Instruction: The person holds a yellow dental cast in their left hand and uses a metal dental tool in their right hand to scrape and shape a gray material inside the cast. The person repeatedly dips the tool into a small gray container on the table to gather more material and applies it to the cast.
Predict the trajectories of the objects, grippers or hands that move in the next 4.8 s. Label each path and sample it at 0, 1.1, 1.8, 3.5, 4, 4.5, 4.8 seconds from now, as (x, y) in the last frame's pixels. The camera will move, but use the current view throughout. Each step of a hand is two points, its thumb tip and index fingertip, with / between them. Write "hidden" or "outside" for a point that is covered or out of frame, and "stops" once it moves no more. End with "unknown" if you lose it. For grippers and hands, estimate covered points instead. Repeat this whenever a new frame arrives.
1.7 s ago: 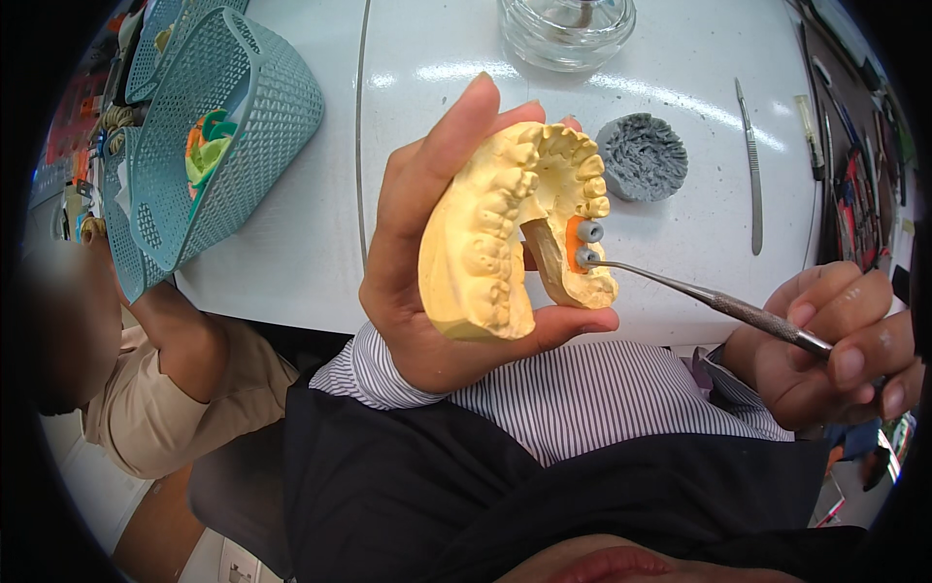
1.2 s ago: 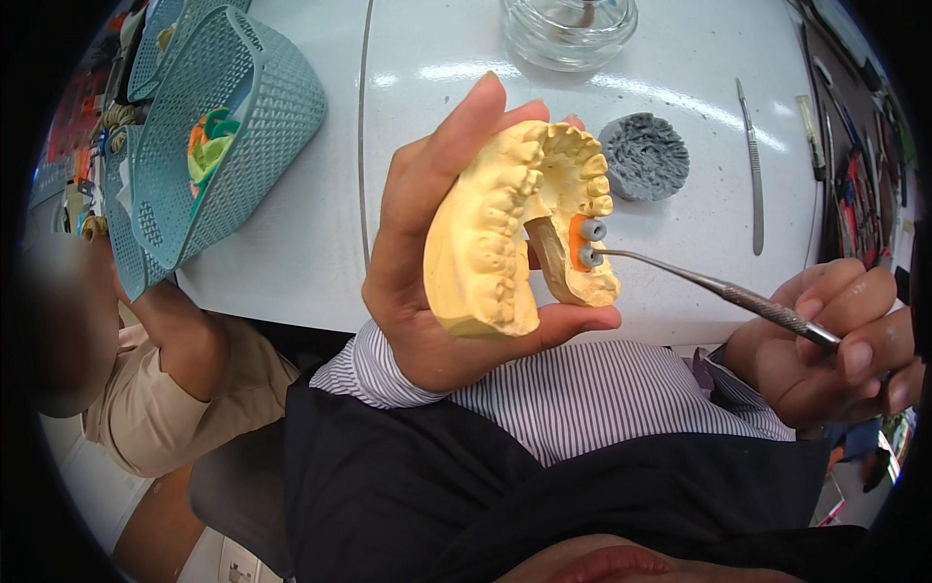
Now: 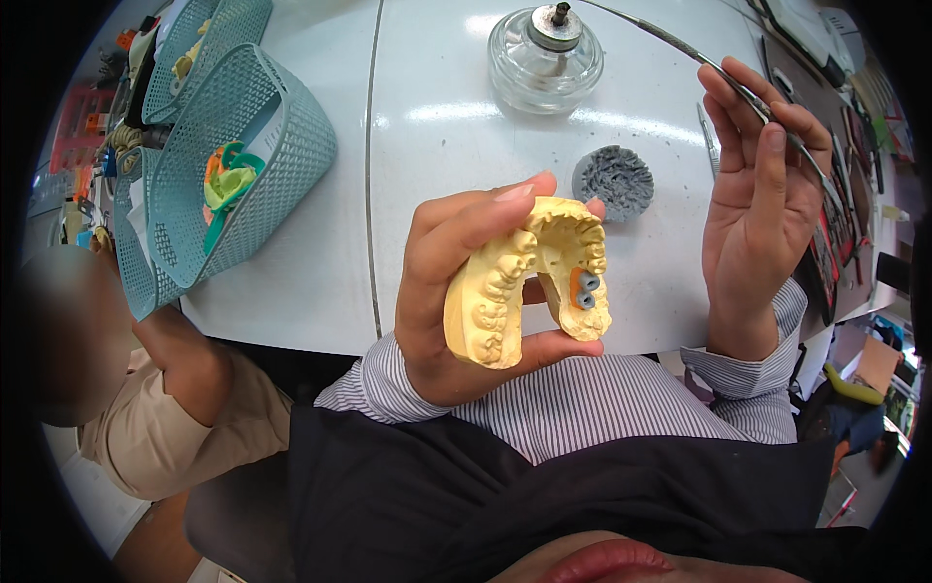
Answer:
yellow dental cast: (524, 270) (574, 263) (526, 230) hidden (505, 240) hidden hidden
metal dental tool with curved tip: (732, 83) (763, 134) (772, 170) (723, 274) stops
left hand: (582, 361)/(514, 191) (604, 350)/(582, 182) (590, 344)/(519, 142) unknown
right hand: (781, 144)/(775, 102) (786, 141)/(782, 104) (838, 195)/(842, 147) (824, 295)/(841, 277) (822, 299)/(839, 281) stops

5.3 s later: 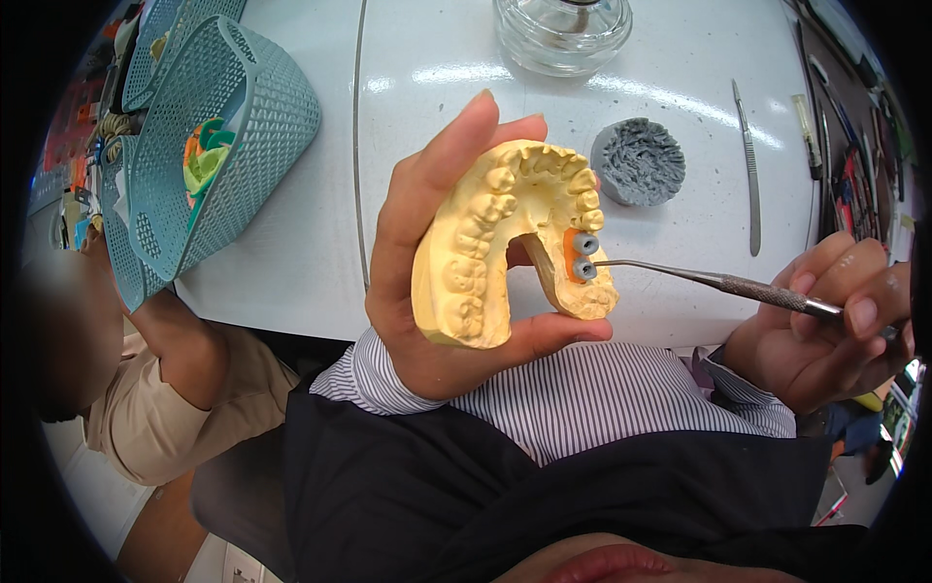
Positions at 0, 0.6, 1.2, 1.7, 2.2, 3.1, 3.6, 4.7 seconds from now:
yellow dental cast: hidden (513, 232) (518, 256) (515, 257) (507, 235) (496, 215) (514, 249) (580, 240)
metal dental tool with curved tip: (766, 294) (809, 276) (869, 190) (866, 183) (859, 161) (773, 69) (769, 55) (807, 127)
right hand: (868, 347)/(882, 330) (892, 316)/(886, 304) (906, 250)/(907, 232) (905, 244)/(908, 223) (898, 231)/(900, 203) (817, 129)/(830, 122) (828, 137)/(825, 113) (835, 140)/(838, 105)

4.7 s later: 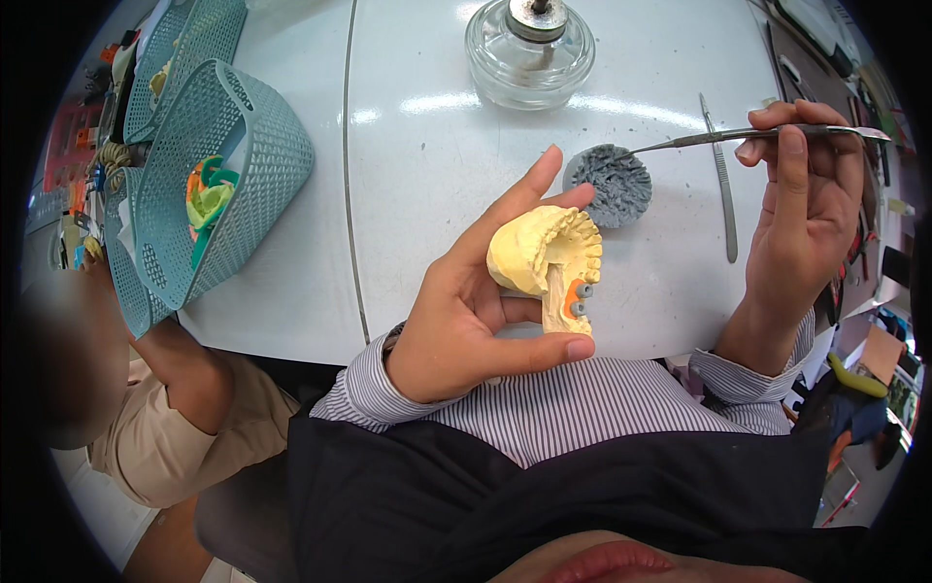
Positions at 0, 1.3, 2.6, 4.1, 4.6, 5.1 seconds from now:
yellow dental cast: (550, 262) (505, 311) (502, 307) (494, 308) stops
metal dental tool with curved tip: (766, 133) (714, 328) stops
left hand: (591, 355)/(535, 155) (559, 330)/(340, 217) (557, 330)/(332, 204) (565, 332)/(320, 205) stops
right hand: (795, 141)/(796, 105) (782, 390)/(860, 369) (783, 395)/(849, 372) (788, 400)/(843, 384) stops

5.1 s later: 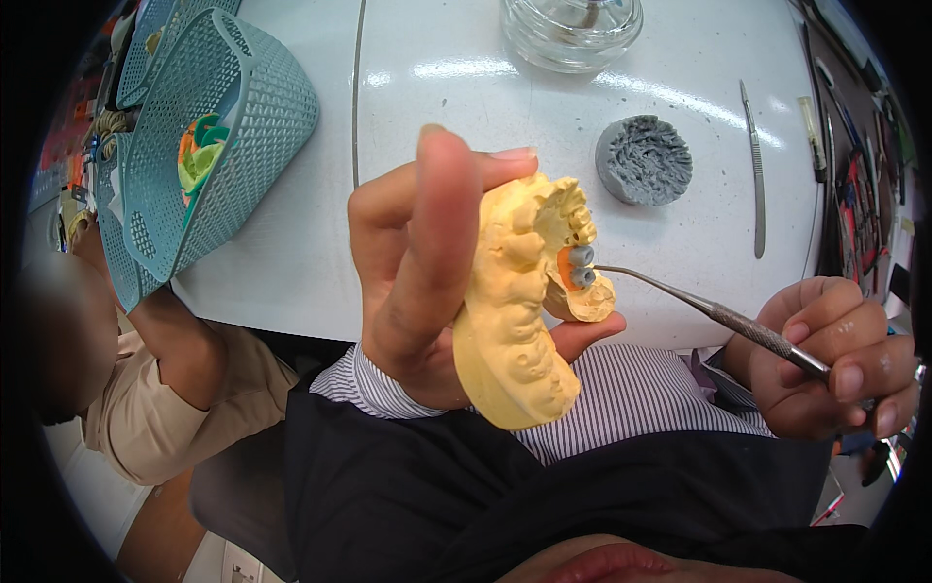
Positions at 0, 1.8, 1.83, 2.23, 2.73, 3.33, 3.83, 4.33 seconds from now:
yellow dental cast: (526, 291) (506, 275) (508, 277) (498, 285) (480, 214) (496, 230) stops
metal dental tool with curved tip: (756, 331) (826, 93) (823, 90) (796, 67) (818, 84) (766, 284) (755, 288) (755, 290)
left hand: (595, 322)/(311, 152) (596, 388)/(393, 125) (594, 388)/(392, 128) (585, 399)/(382, 152) (586, 331)/(369, 93) (578, 305)/(394, 82) (574, 308)/(403, 83) (584, 319)/(407, 79)
right hand: (830, 412)/(883, 407) (886, 217)/(892, 184) (881, 208)/(887, 173) (854, 167)/(855, 132) (879, 190)/(880, 149) (876, 344)/(892, 340) (859, 353)/(882, 339) (870, 346)/(882, 341)

